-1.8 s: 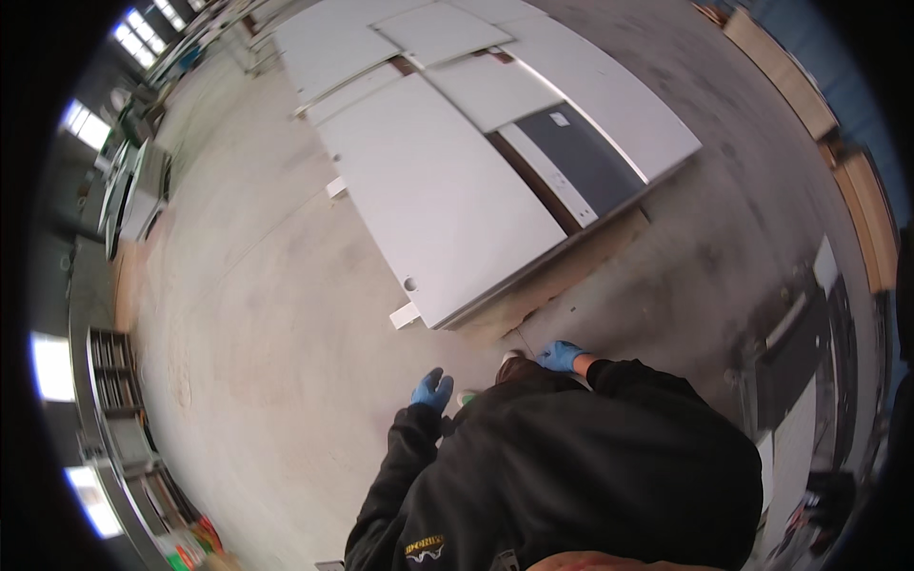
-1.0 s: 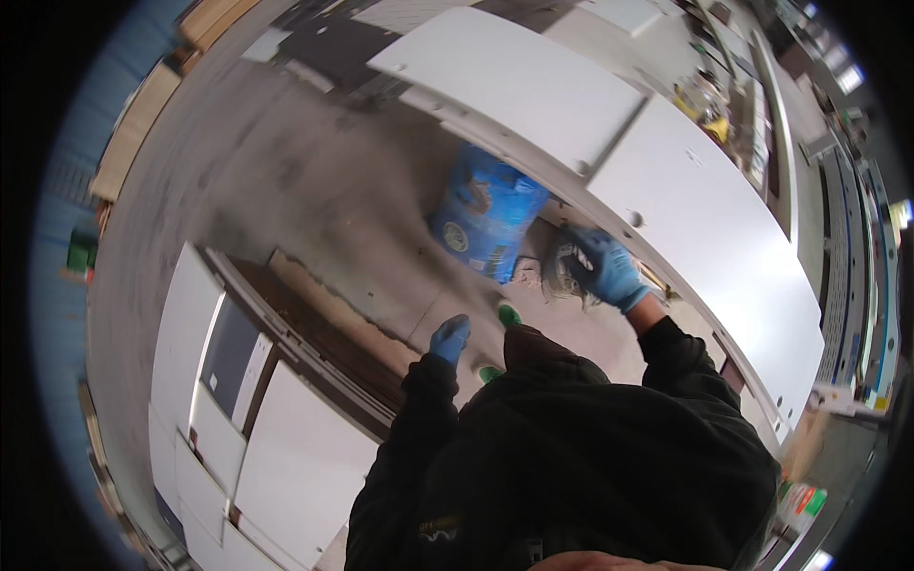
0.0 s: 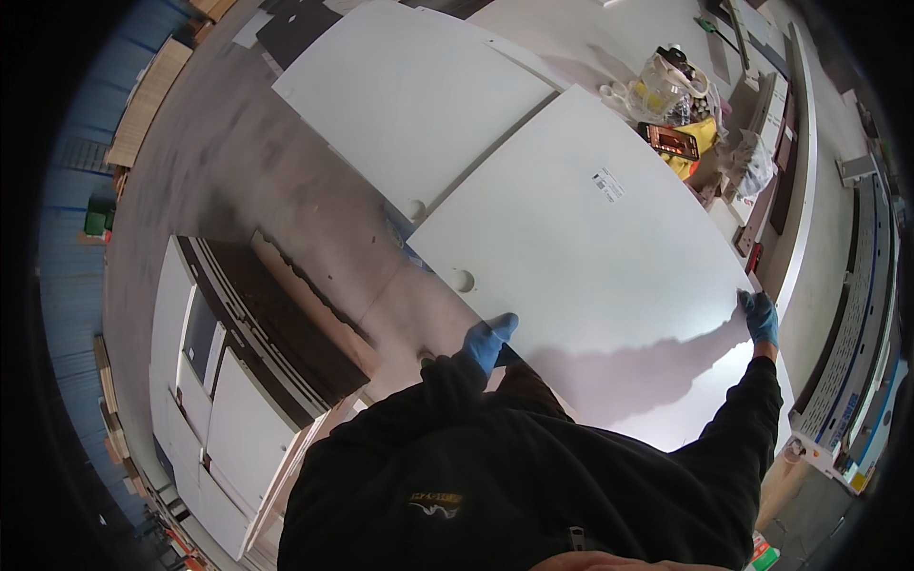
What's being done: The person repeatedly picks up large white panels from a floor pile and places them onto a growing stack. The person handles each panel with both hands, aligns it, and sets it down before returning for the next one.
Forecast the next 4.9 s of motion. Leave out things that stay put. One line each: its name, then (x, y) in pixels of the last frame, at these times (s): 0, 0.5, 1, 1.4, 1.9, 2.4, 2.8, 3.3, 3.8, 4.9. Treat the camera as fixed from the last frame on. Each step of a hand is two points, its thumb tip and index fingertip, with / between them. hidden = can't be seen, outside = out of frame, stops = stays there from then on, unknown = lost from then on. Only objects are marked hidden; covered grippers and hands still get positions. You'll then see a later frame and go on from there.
white panel with label and hinge holes: (614, 293) (596, 283) (623, 297) (608, 273) (590, 269) (576, 269) (593, 263) (522, 248) (281, 282) (169, 255)
left hand: (510, 317)/(515, 324) (476, 293)/(484, 298) (518, 335)/(523, 337) (549, 323)/(557, 327) (514, 316)/(527, 309) (492, 315)/(505, 310) (482, 313)/(508, 307) (419, 328)/(436, 312) (260, 353)/(285, 344) (180, 306)/(182, 306)
right hand: (742, 291)/(750, 304) (734, 275)/(737, 286) (750, 308)/(752, 318) (751, 298)/(751, 296) (744, 301)/(746, 303) (738, 284)/(741, 295) (750, 307)/(756, 303) (752, 211)/(751, 203) (347, 123)/(416, 118) (157, 186)/(168, 174)

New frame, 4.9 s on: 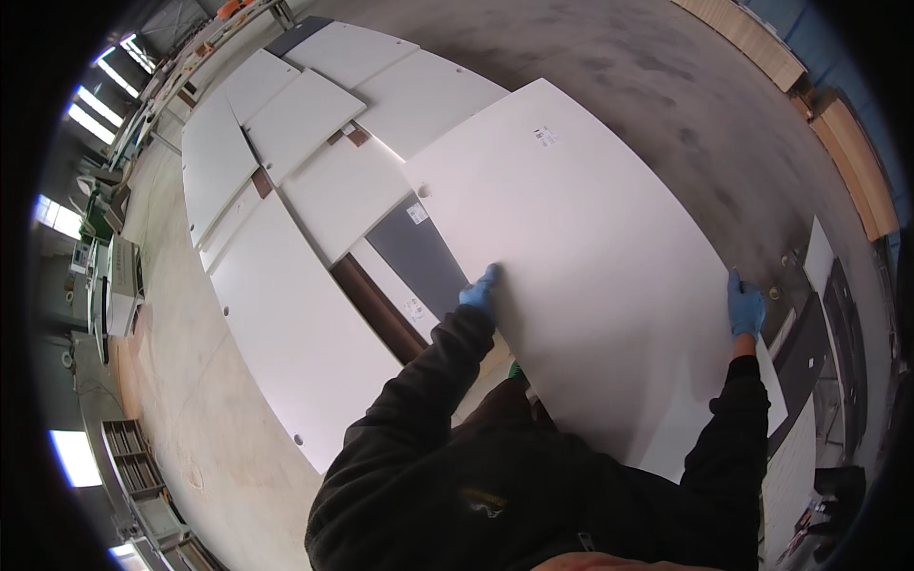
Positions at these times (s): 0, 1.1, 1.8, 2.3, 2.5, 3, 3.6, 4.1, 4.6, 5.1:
white panel with label and hinge holes: (607, 278) (552, 216) (533, 208) (535, 206) (533, 203) (521, 190) (521, 186) (513, 173) (503, 169) (495, 167)
left hand: (502, 281)/(504, 274) (477, 212)/(472, 236) (589, 356)/(589, 370) (606, 350)/(596, 355) (596, 340)/(592, 348) (541, 326)/(555, 314) (551, 313)/(552, 313) (542, 284)/(542, 293) (553, 287)/(570, 299) (555, 305)/(576, 306)
right hand: (733, 270)/(738, 289) (647, 201)/(644, 203) (630, 187)/(625, 182) (714, 274)/(705, 292) (688, 265)/(672, 274) (669, 248)/(654, 256) (668, 246)/(655, 253) (657, 229)/(645, 237) (642, 226)/(638, 237) (633, 220)/(632, 224)

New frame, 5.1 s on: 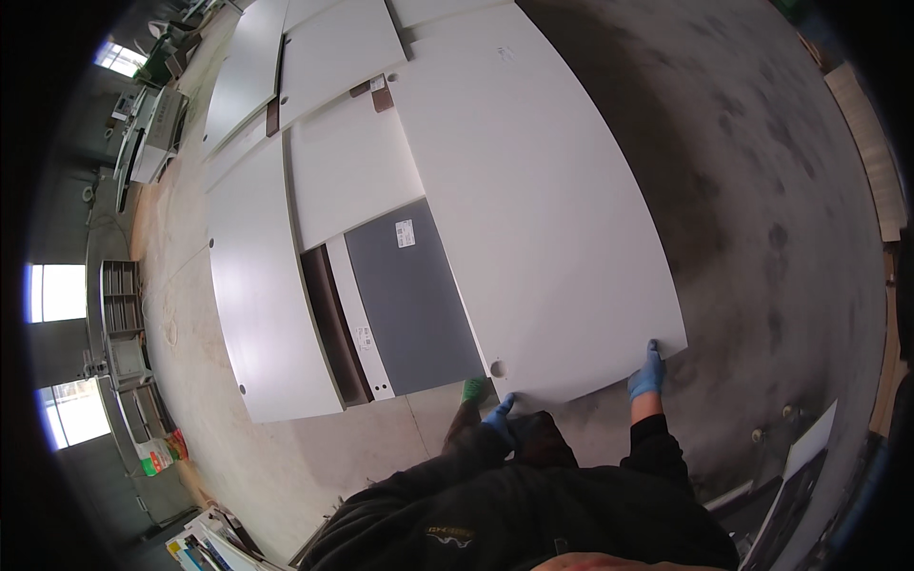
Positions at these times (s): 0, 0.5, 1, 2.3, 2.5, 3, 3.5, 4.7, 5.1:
white panel with label and hinge holes: (533, 197) (524, 178) (526, 167) (566, 206) (562, 199) (573, 204) (564, 207) (573, 209) (538, 202)
left hand: (508, 394)/(532, 401) (514, 376)/(522, 372) (519, 361)/(524, 365) (446, 339)/(465, 356) (443, 336)/(461, 355) (459, 354)/(451, 355) (431, 354)/(456, 361) (452, 354)/(471, 372) (482, 358)/(487, 365)
right hand: (652, 340)/(650, 337) (647, 318)/(658, 331) (645, 303)/(650, 308) (608, 312)/(627, 316) (605, 312)/(625, 315) (660, 294)/(660, 294) (661, 294)/(659, 295) (653, 300)/(653, 301) (659, 298)/(687, 290)

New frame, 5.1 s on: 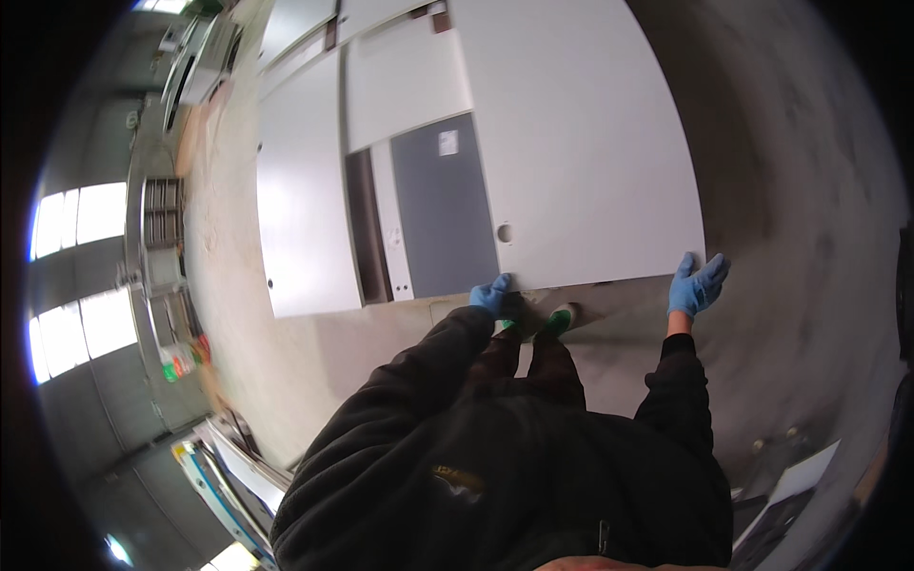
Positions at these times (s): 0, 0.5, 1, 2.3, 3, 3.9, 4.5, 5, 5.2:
long white panel with hinge holes: hidden (346, 535) (346, 535) (346, 535) (346, 535) (325, 522) (322, 520) (338, 522) (337, 523)
left hand: (506, 275)/(510, 286) (466, 320)/(479, 327) (436, 418)/(445, 415) (360, 431)/(370, 422) (341, 424)/(352, 417) (337, 518)/(330, 495) (338, 518)/(345, 499) stops
right hand: (692, 253)/(722, 254) (554, 240)/(577, 201) (552, 219)/(577, 184) (378, 351)/(386, 335) (356, 362)/(367, 346) (271, 488)/(268, 490) (300, 518)/(296, 516) stops

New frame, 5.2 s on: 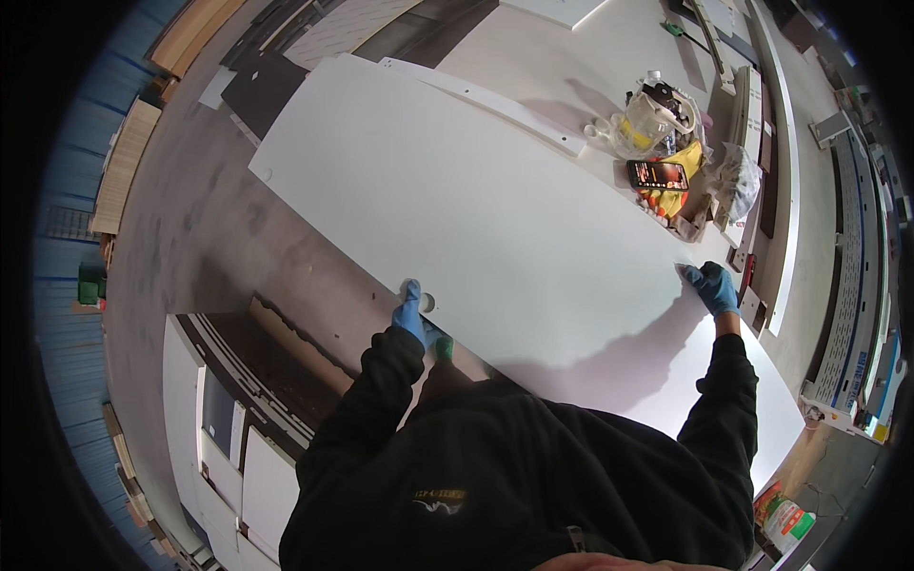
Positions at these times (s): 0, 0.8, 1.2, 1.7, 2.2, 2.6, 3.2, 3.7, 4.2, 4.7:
long white panel with hinge holes: (507, 243) (479, 272) (333, 286) (225, 299) (180, 237) (147, 248) (124, 252) (115, 276) (108, 325) (115, 352)
left hand: (411, 282)/(432, 283) (399, 289)/(411, 291) (319, 299)/(341, 299) (242, 302)/(265, 305) (213, 266)/(230, 263) (177, 255)/(191, 250) (154, 258)/(165, 259) (147, 293)/(155, 284) (139, 331)/(147, 326) (144, 347)/(148, 343)
right hand: (687, 269)/(703, 280) (704, 288)/(722, 304) (590, 299)/(630, 320) (343, 229)/(387, 237) (246, 144)/(273, 135) (187, 141)/(207, 121) (151, 152)/(162, 138) (132, 195)/(137, 187) (110, 272)/(111, 263) (112, 350)/(111, 345)

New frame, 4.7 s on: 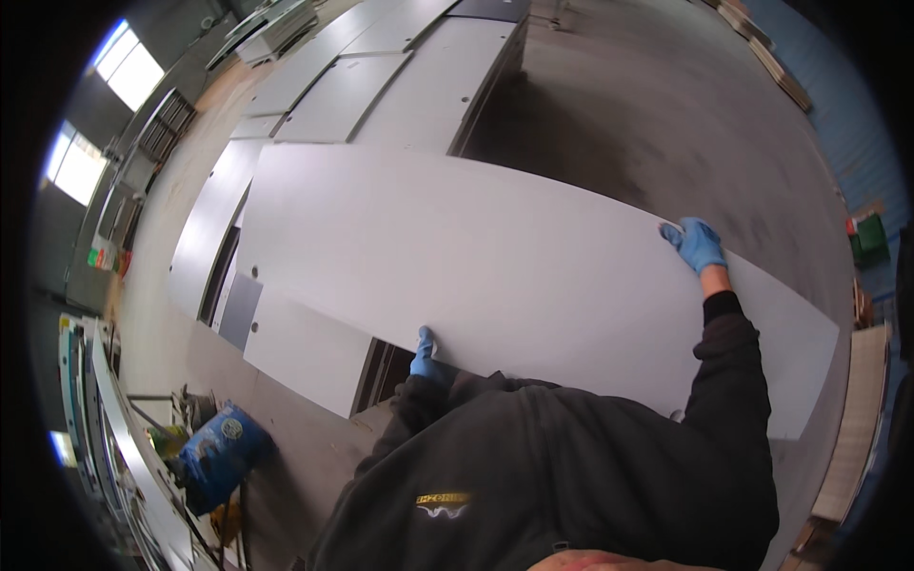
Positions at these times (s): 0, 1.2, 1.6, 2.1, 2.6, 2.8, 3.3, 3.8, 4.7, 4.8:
long white panel with hinge holes: (500, 278) (424, 189) (422, 182) (417, 178) (419, 178) (418, 175) (414, 143) (417, 135) (421, 143) (420, 149)
left hand: (422, 331)/(451, 330) (421, 343)/(432, 328) (430, 313)/(443, 302) (421, 301)/(435, 291) (420, 302)/(433, 289) (416, 296)/(431, 284) (405, 252)/(419, 244) (409, 230)/(422, 226) (415, 221)/(435, 212) (420, 216)/(443, 213)
right hand: (661, 228)/(684, 236) (369, 147)/(382, 138) (373, 152)/(382, 144) (366, 143)/(376, 140) (459, 105)/(475, 87) (468, 109)/(483, 94) (461, 90)/(475, 78) (462, 84)/(477, 73) (474, 84)/(486, 71) (475, 77)/(489, 68)

